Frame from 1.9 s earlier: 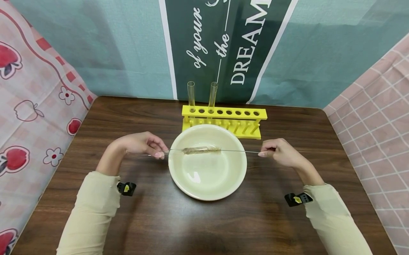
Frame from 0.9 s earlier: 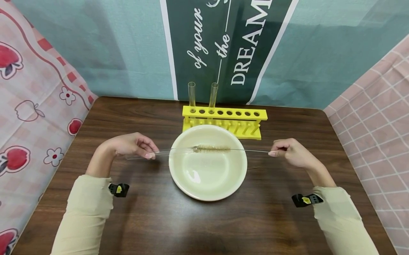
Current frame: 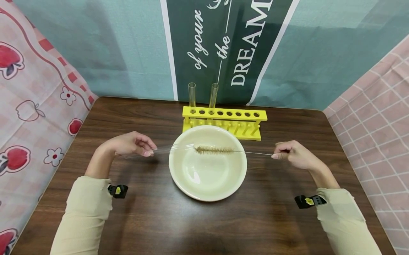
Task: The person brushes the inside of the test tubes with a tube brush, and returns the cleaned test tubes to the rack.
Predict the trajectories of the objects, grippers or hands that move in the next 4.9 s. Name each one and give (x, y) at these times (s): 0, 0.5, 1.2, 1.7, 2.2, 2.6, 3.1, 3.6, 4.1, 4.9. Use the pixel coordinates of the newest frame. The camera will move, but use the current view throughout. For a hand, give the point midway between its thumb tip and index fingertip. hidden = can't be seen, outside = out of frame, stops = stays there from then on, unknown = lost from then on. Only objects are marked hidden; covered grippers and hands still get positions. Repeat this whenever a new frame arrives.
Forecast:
clear glass test tube: (159, 152) (161, 153) (162, 154) (161, 153) (162, 152) (163, 152) (168, 151) (171, 149) (172, 146) (181, 143)
wire-handled tube brush: (242, 152) (242, 151) (243, 153) (243, 151) (243, 152) (243, 152) (239, 152) (239, 148) (236, 147) (228, 145)
left hand: (154, 154) (157, 156) (157, 157) (157, 156) (157, 154) (158, 154) (162, 155) (165, 150) (166, 147) (176, 146)
right hand: (281, 160) (281, 160) (282, 159) (281, 158) (281, 160) (282, 160) (277, 159) (273, 153) (272, 152) (264, 149)

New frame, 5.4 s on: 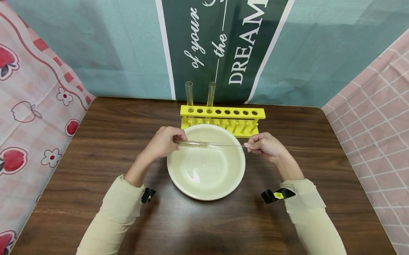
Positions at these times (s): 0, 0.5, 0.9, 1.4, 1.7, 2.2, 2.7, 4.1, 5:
clear glass test tube: (188, 144) (194, 146) (194, 146) (191, 147) (191, 148) (191, 148) (188, 149) (170, 151) (141, 145)
wire-handled tube brush: (218, 145) (213, 147) (212, 147) (208, 149) (208, 149) (209, 149) (213, 149) (230, 150) (242, 153)
left hand: (185, 146) (194, 150) (194, 151) (192, 151) (192, 151) (192, 151) (190, 153) (162, 155) (135, 149)
right hand: (253, 148) (247, 150) (246, 152) (243, 156) (243, 157) (245, 156) (251, 155) (269, 156) (280, 158)

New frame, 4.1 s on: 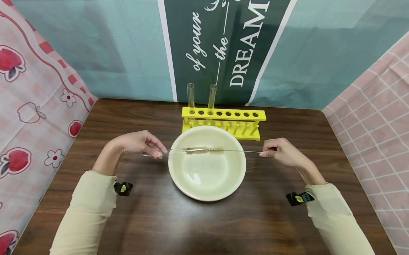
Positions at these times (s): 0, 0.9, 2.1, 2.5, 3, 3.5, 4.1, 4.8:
clear glass test tube: (171, 152) (143, 146) (190, 121) (209, 111) (226, 96) (231, 91) (236, 85) (231, 102)
wire-handled tube brush: (231, 151) (242, 155) (228, 156) stops
left hand: (164, 156) (138, 150) (186, 128) (205, 121) (224, 110) (231, 102) (237, 95) (232, 106)
right hand: (270, 157) (280, 159) (261, 162) (260, 163) stops

